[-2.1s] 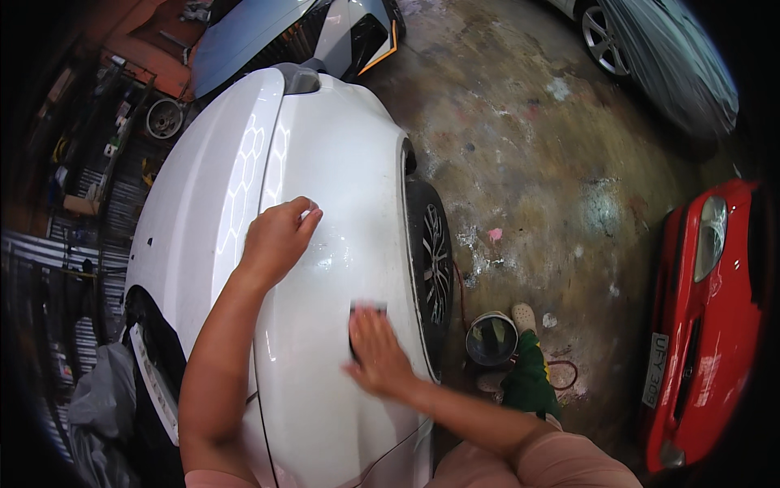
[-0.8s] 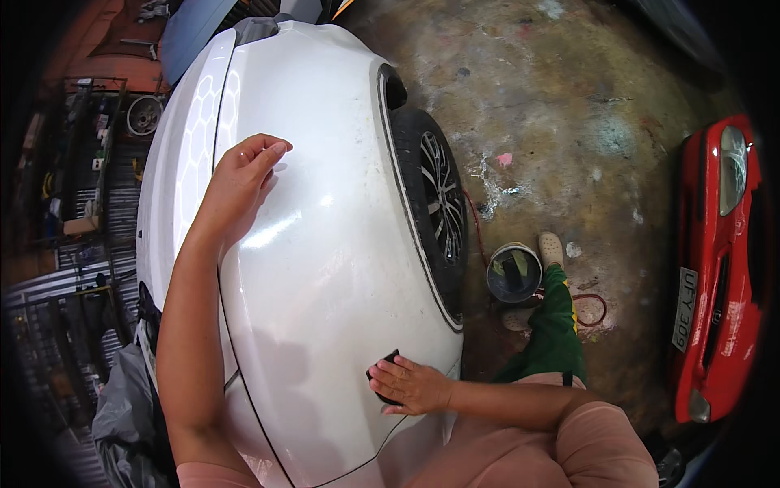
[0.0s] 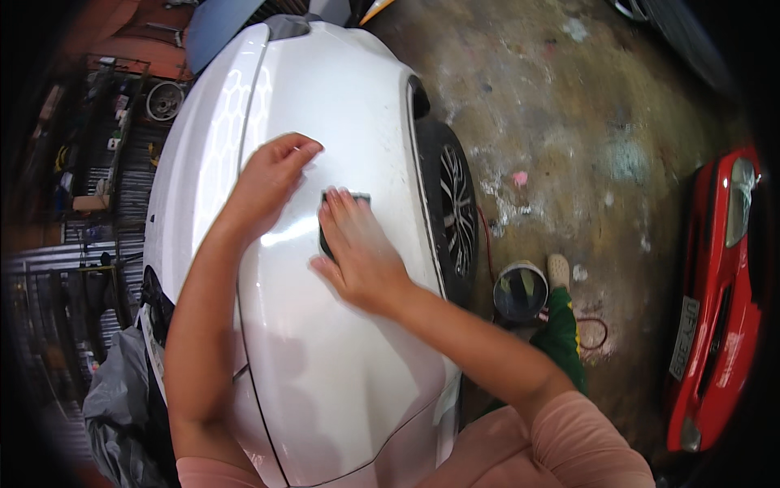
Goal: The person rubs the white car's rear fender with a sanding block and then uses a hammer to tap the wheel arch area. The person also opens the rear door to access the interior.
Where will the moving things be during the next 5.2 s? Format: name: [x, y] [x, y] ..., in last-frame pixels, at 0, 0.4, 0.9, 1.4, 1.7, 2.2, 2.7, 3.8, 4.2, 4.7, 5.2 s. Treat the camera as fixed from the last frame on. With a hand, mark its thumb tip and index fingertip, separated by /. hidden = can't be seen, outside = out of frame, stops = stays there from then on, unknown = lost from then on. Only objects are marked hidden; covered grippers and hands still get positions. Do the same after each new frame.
black sandpaper-wrapped sanding block: [344, 223] [346, 225] [366, 231] [361, 240] [359, 215] [351, 202] [370, 196] [403, 148] [408, 127] [415, 152] [406, 183]
left hand: [318, 148]/[323, 156] [321, 147]/[324, 153] [337, 148]/[340, 151] [333, 149]/[338, 156] [332, 148]/[336, 154] [322, 159]/[324, 166] stops
right hand: [318, 278]/[325, 222] [338, 270]/[336, 214] [368, 268]/[352, 218] [365, 268]/[346, 217] [355, 249]/[343, 197] [344, 229]/[337, 177] [362, 229]/[359, 174] [392, 162]/[400, 130] [393, 147]/[409, 123] [398, 155]/[414, 131] [388, 195]/[403, 154]

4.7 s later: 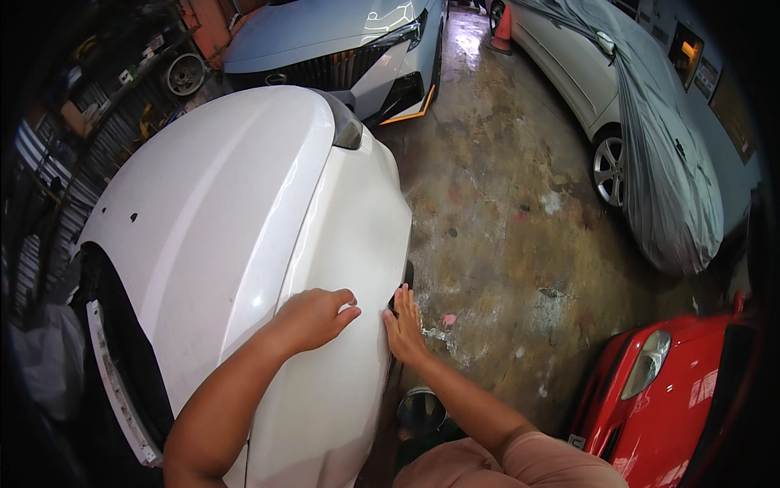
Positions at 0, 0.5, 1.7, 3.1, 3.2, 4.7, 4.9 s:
black sandpaper-wrapped sanding block: [399, 305] [387, 330] [385, 298] [379, 357] [385, 336] [372, 424] [371, 439]
left hand: [355, 311]/[347, 307] [355, 311]/[347, 306] [357, 304]/[348, 300] [352, 303]/[349, 296] [353, 303]/[349, 297] [349, 299]/[347, 292] [349, 298]/[345, 290]
right hand: [388, 305]/[402, 286] [372, 335]/[392, 306] [364, 313]/[388, 282] [363, 361]/[382, 342] [365, 357]/[383, 339] [360, 433]/[375, 406] [361, 448]/[374, 424]

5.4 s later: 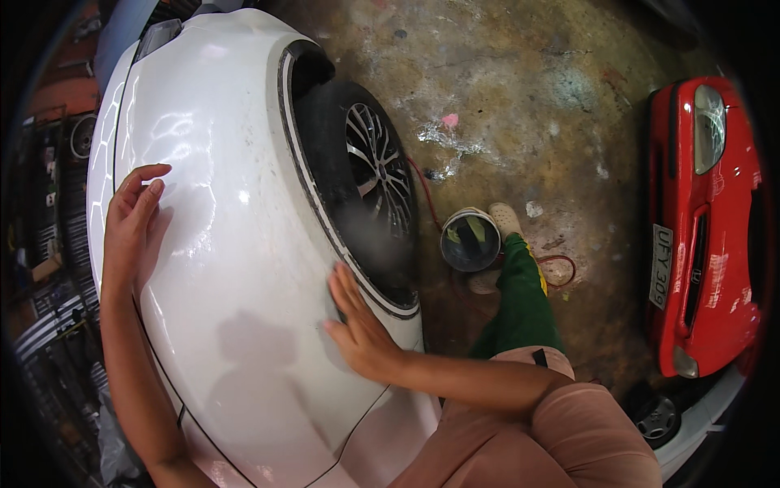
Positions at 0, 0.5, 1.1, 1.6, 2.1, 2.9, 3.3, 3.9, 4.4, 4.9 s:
black sandpaper-wrapped sanding block: [345, 300] [349, 302] [371, 247] [332, 243] [308, 205] [305, 199] [300, 180] [303, 177] [293, 212] [282, 166]
left hand: [161, 180]/[169, 172] [161, 184]/[169, 176] [161, 183]/[171, 176] [167, 189]/[176, 181] [168, 187]/[175, 180] [164, 194]/[171, 180] [165, 194]/[172, 180] [165, 202]/[170, 190] [170, 205]/[174, 192] [177, 216]/[177, 198]
right hand: [333, 324]/[342, 277] [337, 320]/[349, 280] [379, 254]/[360, 229] [337, 281]/[317, 220] [324, 251]/[298, 198] [319, 244]/[299, 190] [308, 222]/[293, 172] [292, 183]/[288, 155] [280, 235]/[293, 176] [273, 193]/[285, 143]

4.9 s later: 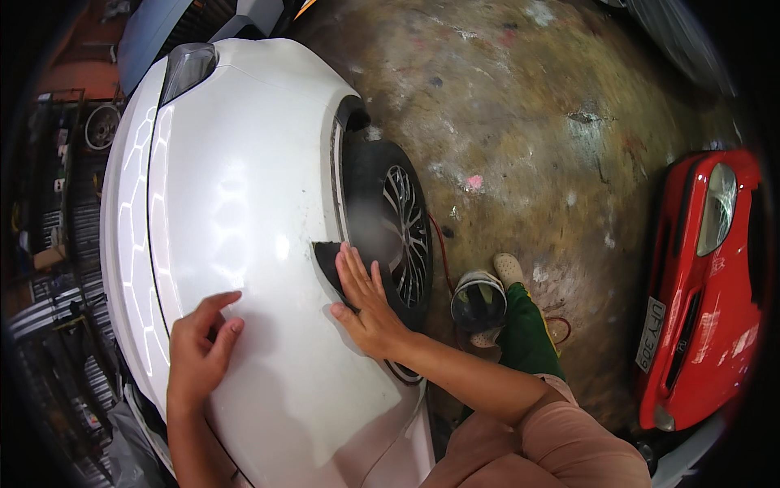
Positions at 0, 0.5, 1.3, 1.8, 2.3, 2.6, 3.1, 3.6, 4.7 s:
black sandpaper-wrapped sanding block: [338, 271] [335, 237] [338, 161] [337, 185] [311, 335] [288, 141] [276, 165] [270, 168] hidden
left hand: [236, 322]/[233, 299] [246, 333]/[240, 305] [248, 325]/[242, 302] [216, 310]/[228, 300] [165, 283]/[188, 272] [189, 283]/[196, 272] [186, 274]/[198, 279] [184, 275]/[201, 282] [196, 280]/[205, 287]
right hand: [328, 298]/[340, 245] [328, 251]/[335, 209] [334, 196]/[338, 171] [330, 208]/[344, 167] [308, 357]/[290, 304] [273, 174]/[286, 126] [272, 208]/[271, 157] [266, 228]/[270, 181] [260, 257]/[250, 205]

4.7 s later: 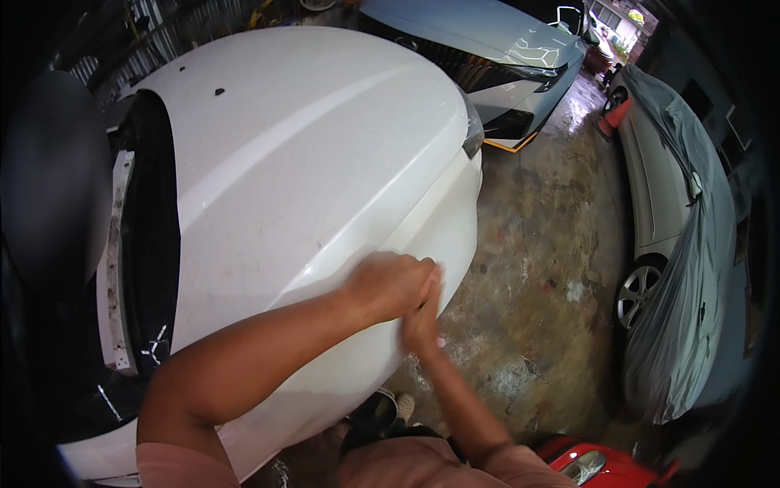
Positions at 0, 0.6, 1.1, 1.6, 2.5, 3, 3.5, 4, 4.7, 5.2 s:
black sandpaper-wrapped sanding block: hidden [391, 338] [380, 347] [386, 343] [405, 341] [422, 339] [436, 321] [452, 301] [443, 311] [432, 317]
right hand: [421, 290]/[441, 264] [385, 330]/[406, 291] [362, 355]/[389, 309] [380, 333]/[398, 300] [395, 341]/[420, 307] [416, 334]/[441, 312] [429, 320]/[450, 304] [445, 299]/[453, 292] [445, 296]/[451, 291] [425, 312]/[451, 296]

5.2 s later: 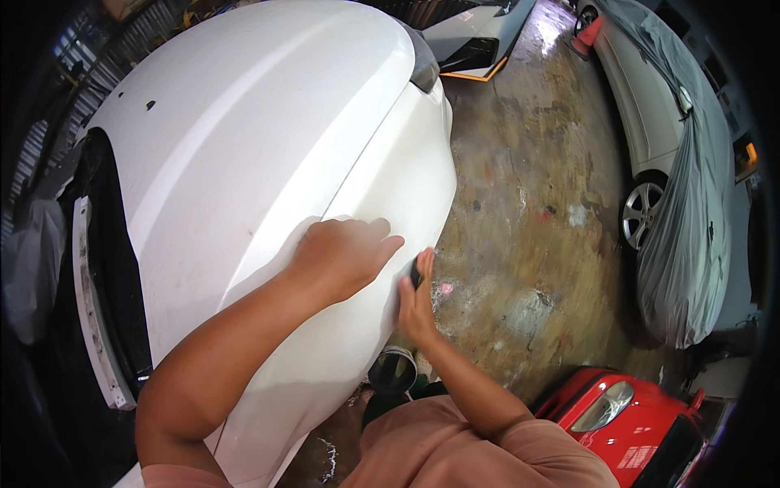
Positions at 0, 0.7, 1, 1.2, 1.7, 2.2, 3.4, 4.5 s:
black sandpaper-wrapped sanding block: [418, 273] [451, 213] [399, 300] [445, 218] [418, 273] [362, 328] [338, 327] [410, 246]
left hand: [396, 241]/[370, 246] [399, 239]/[372, 245] [391, 241]/[367, 246] [396, 239]/[372, 243] [396, 239]/[371, 240] [397, 234]/[370, 230] [396, 238]/[373, 225] [401, 250]/[380, 251]
right hand: [409, 270]/[435, 246] [436, 217]/[452, 206] [383, 305]/[410, 269] [427, 226]/[446, 211] [395, 281]/[425, 257] [338, 342]/[367, 309] [308, 350]/[339, 314] [393, 257]/[418, 223]

